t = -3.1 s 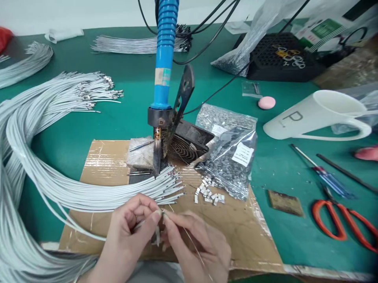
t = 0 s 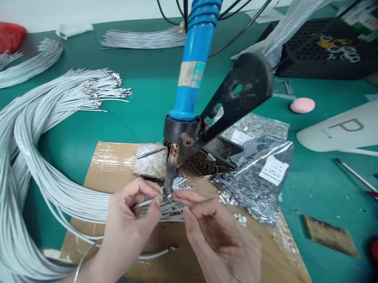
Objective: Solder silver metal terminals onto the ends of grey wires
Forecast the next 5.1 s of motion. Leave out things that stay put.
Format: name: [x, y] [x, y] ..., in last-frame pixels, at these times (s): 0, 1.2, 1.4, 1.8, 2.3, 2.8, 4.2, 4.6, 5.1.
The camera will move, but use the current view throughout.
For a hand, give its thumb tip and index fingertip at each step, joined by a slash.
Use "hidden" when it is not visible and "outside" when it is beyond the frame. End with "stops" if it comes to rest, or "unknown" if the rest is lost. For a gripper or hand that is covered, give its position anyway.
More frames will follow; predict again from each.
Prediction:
right hand: [184, 208]/[187, 226] [182, 207]/[186, 221] [181, 207]/[185, 225] [179, 208]/[185, 221] [180, 207]/[184, 220] [178, 206]/[182, 221] [179, 205]/[180, 214] [174, 204]/[175, 210] [178, 206]/[176, 218]

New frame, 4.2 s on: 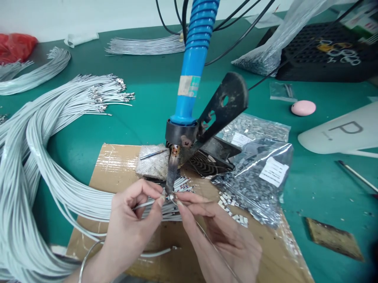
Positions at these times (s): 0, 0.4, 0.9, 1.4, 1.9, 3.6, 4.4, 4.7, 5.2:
thin solder wire: [211, 244] [210, 243] [210, 246] [210, 246] [211, 250] outside [239, 276] [218, 282] [216, 280]
silver metal terminal: hidden hidden hidden hidden hidden hidden [193, 235] [170, 237] [171, 239]
right hand: [180, 203]/[181, 212] [176, 203]/[177, 208] [180, 205]/[178, 215] [181, 206]/[180, 217] [180, 209]/[180, 219] [230, 230]/[227, 228] [195, 231]/[193, 235] [172, 232]/[164, 232] [171, 232]/[164, 230]

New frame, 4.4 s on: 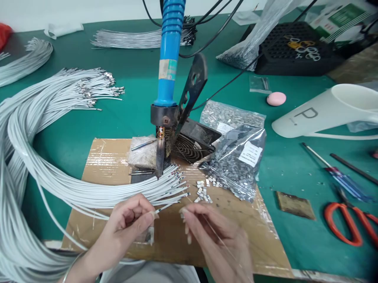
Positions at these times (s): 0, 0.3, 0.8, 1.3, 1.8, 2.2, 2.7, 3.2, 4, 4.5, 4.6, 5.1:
thin solder wire: [220, 240] [201, 245] [200, 244] [198, 239] [203, 242] [187, 245] [205, 239] [202, 242] [202, 241] [206, 239] [207, 239] [209, 245]
silver metal terminal: [182, 213] [161, 215] [162, 217] [162, 225] [165, 220] [160, 214] [170, 216] [165, 218] [165, 217] [165, 214] [166, 214] [163, 215]
left hand: [154, 209]/[152, 224] [154, 208]/[150, 223] [158, 210]/[149, 221] [156, 217]/[150, 236] [156, 212]/[153, 231] [164, 211]/[155, 215] [163, 211]/[155, 217] [162, 210]/[154, 217] [162, 210]/[154, 217] [159, 213]/[154, 219] [159, 212]/[154, 219] [157, 210]/[153, 218]
right hand: [184, 209]/[182, 214] [162, 212]/[155, 211] [162, 212]/[155, 210] [159, 224]/[158, 233] [161, 213]/[160, 226] [165, 217]/[152, 213] [171, 215]/[165, 210] [166, 214]/[162, 208] [166, 214]/[163, 211] [169, 209]/[167, 208] [168, 210]/[166, 208] [165, 210]/[158, 208]

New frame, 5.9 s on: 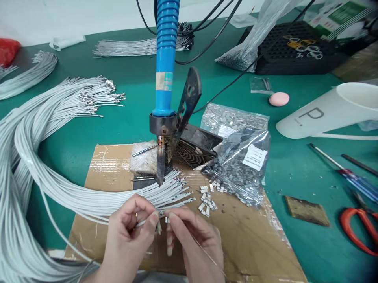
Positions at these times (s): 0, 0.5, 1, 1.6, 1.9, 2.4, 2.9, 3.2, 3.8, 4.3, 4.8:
grey wire: [141, 223] [141, 224] [140, 224] [142, 225] [143, 223] [143, 222] [142, 213] [140, 204] [140, 195] [139, 192] [138, 192]
thin solder wire: [207, 254] [208, 253] [207, 254] [210, 245] [211, 246] [210, 246] [214, 248] [208, 240] [204, 230] [203, 225] [203, 226]
silver metal terminal: [167, 219] [169, 220] [168, 222] [167, 219] [168, 220] [167, 218] [168, 208] [164, 198] [163, 189] [162, 186] [162, 186]
left hand: [167, 213]/[154, 220] [166, 216]/[154, 222] [167, 217]/[154, 223] [167, 221]/[160, 225] [165, 218]/[158, 226] [166, 220]/[159, 225] [160, 205]/[157, 213] [157, 199]/[153, 205] [159, 191]/[156, 195] [159, 186]/[155, 192] [159, 186]/[154, 192]
right hand: [169, 214]/[162, 214] [171, 214]/[164, 214] [170, 217]/[163, 216] [169, 214]/[167, 216] [169, 216]/[165, 213] [170, 213]/[165, 213] [191, 204]/[178, 192] [186, 204]/[187, 219] [178, 198]/[183, 214] [177, 195]/[182, 210] [177, 195]/[181, 210]

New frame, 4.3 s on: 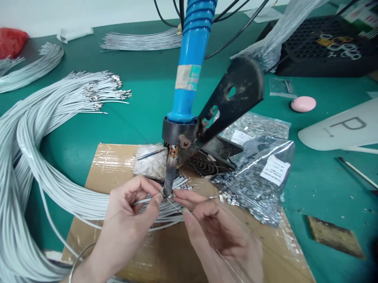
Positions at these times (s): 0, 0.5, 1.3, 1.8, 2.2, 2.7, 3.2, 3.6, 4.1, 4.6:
right hand: [185, 208]/[190, 227] [184, 208]/[190, 228] [182, 208]/[187, 228] [182, 208]/[187, 227] [181, 209]/[186, 227] [180, 209]/[185, 226] [180, 210]/[184, 224] stops

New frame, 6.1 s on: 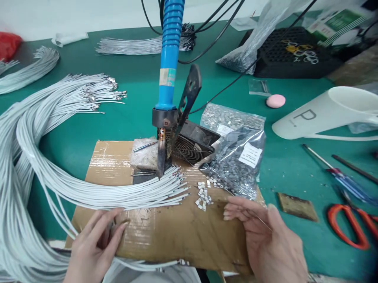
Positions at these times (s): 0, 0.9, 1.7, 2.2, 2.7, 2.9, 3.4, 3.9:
grey wire: [112, 226] [153, 219] [144, 219] [141, 216] [143, 216] [143, 216] [143, 218] [143, 222]
thin solder wire: [260, 220] [260, 254] [251, 234] [208, 243] [206, 242] [206, 241] [210, 243] [207, 243]
silver metal terminal: hidden hidden [209, 205] [165, 211] [166, 216] [166, 215] [167, 223] [167, 221]
left hand: [123, 225]/[121, 210] [168, 216]/[170, 226] [165, 211]/[164, 216] [160, 204]/[156, 220] [162, 208]/[154, 218] [162, 210]/[154, 219] [161, 213]/[155, 231] [163, 210]/[155, 224]
right hand: [265, 201]/[231, 201] [214, 199]/[209, 198] [208, 203]/[210, 204] [169, 212]/[162, 212] [166, 211]/[158, 211] [166, 211]/[158, 210] [165, 218]/[162, 225] [167, 214]/[162, 226]

